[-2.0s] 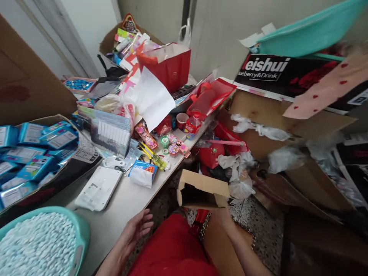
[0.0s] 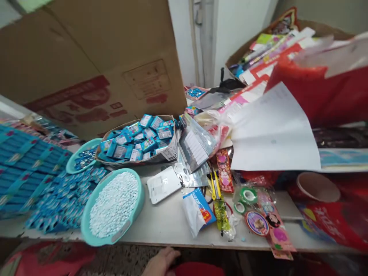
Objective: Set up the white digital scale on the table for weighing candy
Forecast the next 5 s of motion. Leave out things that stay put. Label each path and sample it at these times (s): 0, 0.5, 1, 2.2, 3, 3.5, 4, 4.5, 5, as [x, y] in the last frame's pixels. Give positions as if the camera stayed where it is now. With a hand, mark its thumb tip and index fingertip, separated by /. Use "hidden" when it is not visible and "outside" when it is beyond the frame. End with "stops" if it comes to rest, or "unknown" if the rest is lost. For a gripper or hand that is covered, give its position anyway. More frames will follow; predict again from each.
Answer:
white digital scale: [164, 185] [162, 184] [167, 187] [191, 184] [163, 216] [165, 208] [160, 213] [162, 215] [163, 215]

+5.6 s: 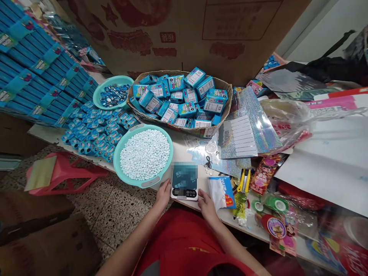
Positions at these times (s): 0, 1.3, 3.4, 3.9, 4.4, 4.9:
white digital scale: [185, 181] [201, 185] [188, 182] [185, 185] [188, 181] [186, 180]
left hand: [170, 184]/[171, 179] [190, 190]/[188, 180] [176, 172]/[177, 170] stops
right hand: [198, 196]/[197, 189] [201, 180]/[190, 184] [198, 183]/[201, 178] [197, 187]/[196, 182] unknown

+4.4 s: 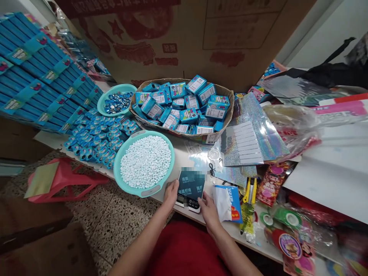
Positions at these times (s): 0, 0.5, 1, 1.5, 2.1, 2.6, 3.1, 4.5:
small white plastic scoop: [214, 154] [214, 154] [214, 154] [213, 155] [238, 170] [234, 190] [234, 183] [228, 175]
left hand: [176, 181]/[178, 181] [177, 182]/[177, 180] [177, 184]/[176, 181] [168, 199]/[167, 194] [176, 213]/[179, 214] [215, 165]/[214, 163] [207, 160]/[209, 161] [182, 219]/[186, 217]

